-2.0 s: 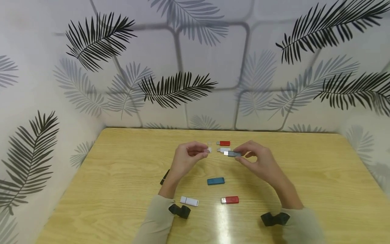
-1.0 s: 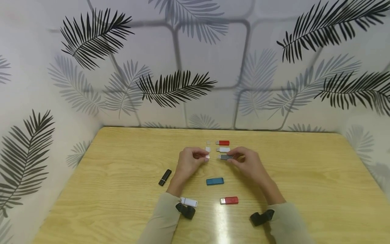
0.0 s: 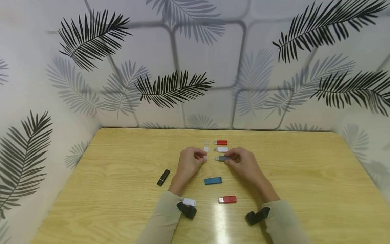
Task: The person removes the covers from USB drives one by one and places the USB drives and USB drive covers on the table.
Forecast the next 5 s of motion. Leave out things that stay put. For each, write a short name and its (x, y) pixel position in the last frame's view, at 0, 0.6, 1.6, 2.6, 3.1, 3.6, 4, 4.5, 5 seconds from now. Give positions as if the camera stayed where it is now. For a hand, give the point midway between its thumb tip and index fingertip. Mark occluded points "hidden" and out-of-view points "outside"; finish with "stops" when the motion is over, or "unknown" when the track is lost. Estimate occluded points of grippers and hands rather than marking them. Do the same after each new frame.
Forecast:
blue USB drive: (215, 180) (215, 180) (215, 180) (215, 180) (215, 181) (213, 176) (212, 171) (213, 169) (214, 168)
blue USB cover: (207, 181) (207, 181) (207, 181) (207, 181) (207, 181) (205, 176) (204, 171) (206, 169) (206, 167)
left hand: (206, 154) (206, 154) (205, 154) (207, 171) (209, 176) (207, 172) (206, 169) (207, 166) (208, 166)
right hand: (225, 156) (224, 156) (225, 155) (229, 156) (225, 158) (219, 161) (215, 164) stops

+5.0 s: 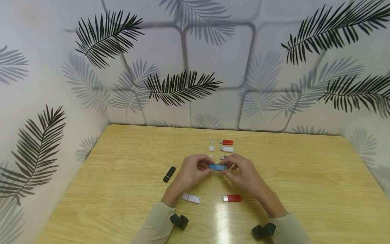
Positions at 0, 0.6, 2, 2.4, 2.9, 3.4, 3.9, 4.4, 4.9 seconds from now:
blue USB drive: (219, 167) (220, 166) (231, 160) (232, 160) (232, 162) (230, 164) stops
blue USB cover: (211, 166) (212, 165) (200, 155) (201, 157) (205, 163) (208, 163) stops
left hand: (213, 164) (215, 163) (202, 154) (203, 155) (207, 160) (210, 160) stops
right hand: (220, 165) (220, 165) (231, 160) (234, 159) (233, 161) (232, 162) stops

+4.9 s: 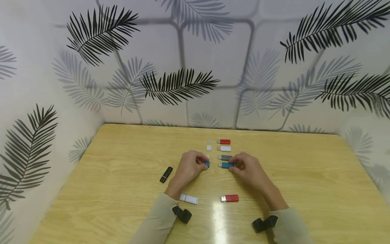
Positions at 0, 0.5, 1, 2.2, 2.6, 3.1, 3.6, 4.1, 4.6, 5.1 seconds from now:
black USB drive: (168, 173) (168, 173) (168, 173) hidden hidden hidden (168, 171) (171, 173) (181, 175) (192, 179)
black USB cover: (163, 180) (163, 180) (163, 180) hidden hidden hidden hidden (165, 176) (173, 176) (183, 179)
left hand: (208, 160) (208, 160) (208, 160) (195, 153) (192, 156) (178, 160) (171, 167) (173, 171) (182, 172) (191, 174)
right hand: (227, 163) (228, 163) (229, 162) (226, 157) (220, 158) (214, 162) (208, 165) (202, 168) (198, 173) (197, 175)

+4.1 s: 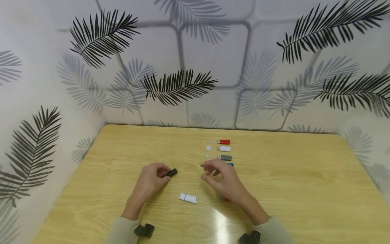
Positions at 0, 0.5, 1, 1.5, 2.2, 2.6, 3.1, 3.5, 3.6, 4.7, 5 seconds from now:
black USB drive: (172, 173) (181, 174) (192, 178) (198, 176) (209, 168) (215, 165) (216, 166) stops
black USB cover: (165, 176) (173, 175) (183, 178) (190, 177) (201, 166) (207, 163) (207, 165) stops
left hand: (173, 171) (182, 171) (191, 174) (195, 174) (205, 165) (210, 162) stops
right hand: (202, 168) (198, 172) (197, 174) (203, 173) (211, 167) (217, 163) (217, 165) (218, 166) (217, 165) (220, 165) (220, 166)

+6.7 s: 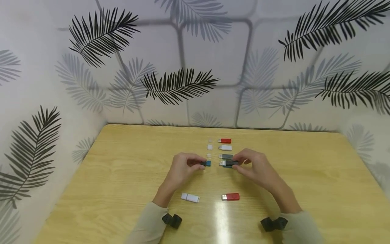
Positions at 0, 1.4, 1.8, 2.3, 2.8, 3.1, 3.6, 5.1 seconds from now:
black USB drive: (230, 163) (229, 172) stops
black USB cover: (203, 164) (206, 170) stops
red USB drive: (231, 197) (231, 197) (231, 197) (231, 197) (231, 197) (231, 197) (231, 197) (229, 183)
clear USB cover: (224, 197) (224, 197) (224, 197) (224, 197) (224, 197) (224, 197) (224, 197) (221, 182)
left hand: (206, 161) (208, 167) (207, 166) (208, 166) (203, 165) (202, 164) (202, 161) (223, 178)
right hand: (231, 162) (230, 170) (229, 169) (230, 169) (233, 167) (236, 167) (234, 182) (230, 181)

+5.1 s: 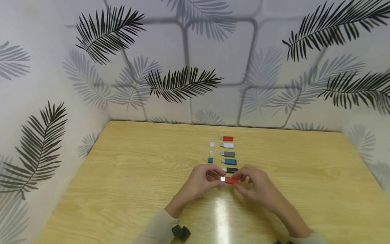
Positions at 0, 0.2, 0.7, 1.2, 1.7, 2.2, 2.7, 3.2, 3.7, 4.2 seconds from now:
red USB drive: (230, 180) (231, 178) (229, 171) (227, 171) (226, 172) (226, 173) (237, 168) (237, 168) (233, 172) (232, 176)
clear USB cover: (222, 179) (223, 177) (222, 170) (219, 170) (218, 171) (218, 172) (207, 164) (207, 167) (207, 171) (208, 176)
left hand: (224, 175) (225, 174) (223, 167) (221, 167) (220, 168) (220, 169) (209, 162) (209, 163) (210, 167) (210, 172)
right hand: (231, 178) (232, 176) (232, 169) (229, 169) (228, 170) (229, 171) (238, 166) (239, 166) (235, 170) (234, 174)

